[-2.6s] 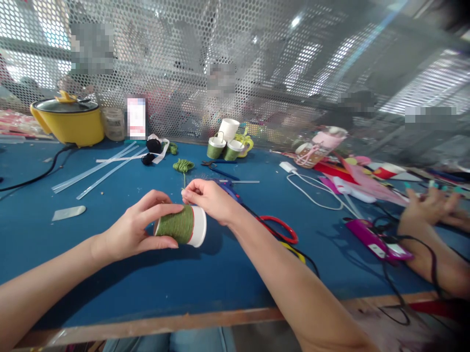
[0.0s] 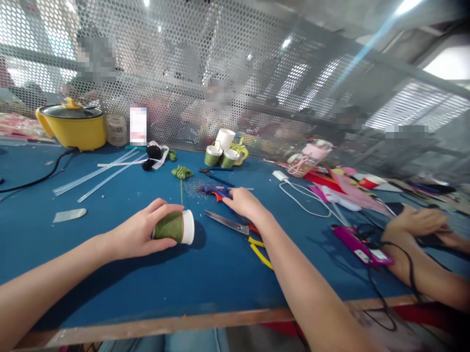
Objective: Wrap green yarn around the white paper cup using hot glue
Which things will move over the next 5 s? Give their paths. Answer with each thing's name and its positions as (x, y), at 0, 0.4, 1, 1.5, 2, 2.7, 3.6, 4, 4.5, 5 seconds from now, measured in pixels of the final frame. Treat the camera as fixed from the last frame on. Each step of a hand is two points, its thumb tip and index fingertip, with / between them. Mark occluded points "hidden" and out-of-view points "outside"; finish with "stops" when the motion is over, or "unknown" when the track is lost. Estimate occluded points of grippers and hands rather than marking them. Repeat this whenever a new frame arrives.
yarn-wrapped paper cup: (174, 227) (177, 231) (174, 223) (172, 219) (171, 216) (170, 215) (168, 210) (169, 211) (169, 212) (171, 215)
blue hot glue gun: (220, 192) (220, 192) (220, 192) (220, 192) (220, 192) (225, 181) (217, 206) (217, 207) (216, 207) (214, 202)
left hand: (173, 240)/(184, 211) (173, 242)/(189, 215) (175, 234)/(177, 211) (174, 229)/(174, 208) (173, 226)/(173, 203) (169, 226)/(173, 203) (169, 220)/(171, 196) (168, 221)/(171, 197) (167, 222)/(173, 199) (166, 222)/(175, 201)
right hand: (221, 195)/(228, 202) (171, 199)/(174, 207) (195, 193)/(197, 204) (253, 171)/(252, 181) (220, 195)/(219, 196) (223, 197)/(226, 196) (212, 216)/(215, 223) (213, 217)/(216, 225) (214, 216)/(216, 222) (211, 212)/(214, 220)

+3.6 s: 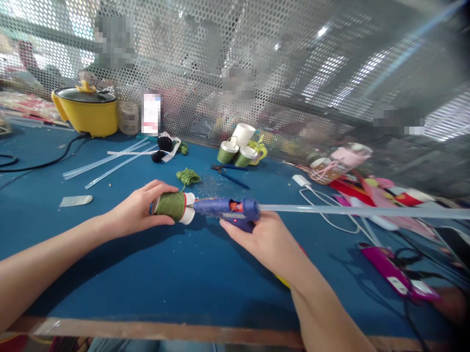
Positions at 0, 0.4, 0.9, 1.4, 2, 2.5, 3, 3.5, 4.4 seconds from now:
blue hot glue gun: (231, 209) (230, 210) (230, 210) (228, 204) (228, 202) (231, 207) (230, 211) (228, 213) (223, 197)
left hand: (175, 217)/(179, 192) (174, 218)/(179, 193) (173, 220)/(181, 195) (172, 220)/(183, 198) (170, 220)/(184, 202) (172, 220)/(182, 198) (173, 219)/(179, 195) (173, 218)/(178, 194) (170, 219)/(183, 201)
right hand: (223, 219)/(225, 227) (224, 220)/(227, 229) (226, 219)/(227, 226) (222, 214)/(224, 223) (222, 212)/(225, 218) (224, 216)/(229, 225) (225, 221)/(226, 229) (225, 223)/(228, 234) (218, 208)/(224, 217)

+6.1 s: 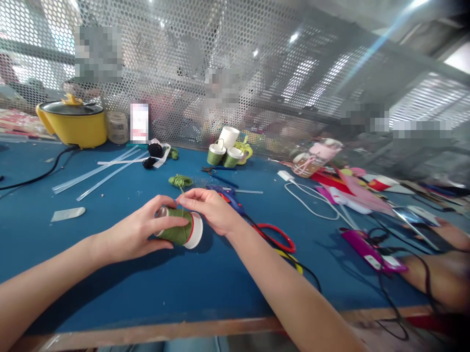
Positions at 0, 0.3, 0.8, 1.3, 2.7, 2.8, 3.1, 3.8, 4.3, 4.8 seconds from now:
yarn-wrapped paper cup: (181, 228) (179, 228) (181, 236) (183, 234) (185, 233) (185, 233) (185, 230) (173, 215) (167, 197) (165, 197)
left hand: (170, 237)/(187, 223) (176, 238)/(181, 209) (176, 249)/(183, 218) (174, 250)/(184, 219) (172, 246)/(187, 223) (171, 246)/(187, 224) (171, 241)/(187, 222) (173, 226)/(175, 200) (160, 190)/(166, 185) (158, 189)/(165, 187)
right hand: (178, 201)/(180, 202) (193, 188)/(195, 192) (190, 191)/(194, 197) (187, 199)/(191, 204) (182, 206)/(192, 212) (183, 206)/(192, 211) (186, 197)/(187, 209) (180, 220)/(180, 198) (242, 182)/(238, 185) (231, 200)/(234, 200)

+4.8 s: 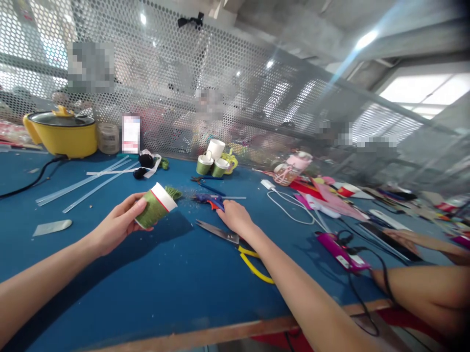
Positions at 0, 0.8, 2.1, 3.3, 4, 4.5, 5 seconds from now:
red and yellow scissors: (239, 242) (239, 242) (199, 209) (197, 220) stops
left hand: (149, 199)/(155, 196) (148, 196)/(153, 197) (147, 192)/(155, 192) (147, 194)/(157, 195) (153, 199)/(157, 194) (148, 197)/(159, 199) (156, 205)/(160, 199)
right hand: (218, 208)/(222, 208) (256, 255)/(235, 230) (182, 227)/(190, 196) (182, 224)/(187, 209) (182, 226)/(191, 213) (181, 228)/(190, 213) (180, 230)/(190, 216)

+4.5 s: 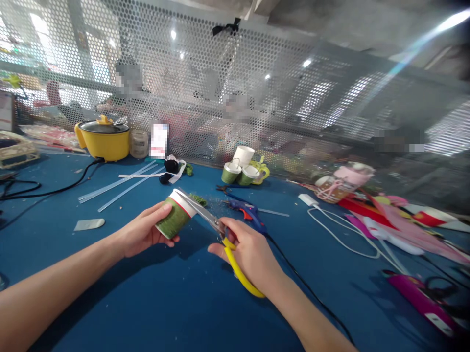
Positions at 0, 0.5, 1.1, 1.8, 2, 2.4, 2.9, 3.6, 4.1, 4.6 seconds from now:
left hand: (175, 207)/(183, 209) (182, 216)/(185, 208) (179, 217)/(186, 216) (176, 213)/(186, 216) (179, 216)/(185, 220) (184, 222)/(186, 218) (179, 217)/(185, 221) (178, 215)/(184, 217) (186, 224)/(185, 219) (177, 216)/(186, 222)

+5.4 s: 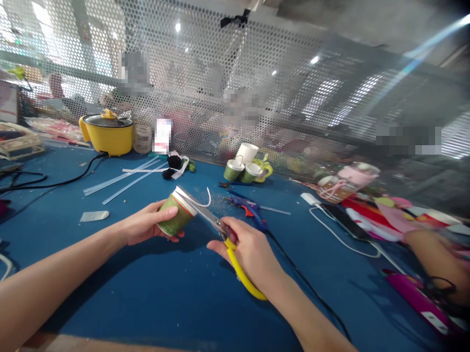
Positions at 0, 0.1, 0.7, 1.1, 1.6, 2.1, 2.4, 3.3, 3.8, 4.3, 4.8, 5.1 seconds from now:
left hand: (180, 209)/(186, 211) (182, 210)/(186, 213) (188, 216)/(186, 210) (184, 215)/(187, 213) (188, 217)/(186, 212) (189, 223)/(188, 217) (189, 222)/(186, 213) (191, 224)/(187, 215) (185, 220)/(185, 218) stops

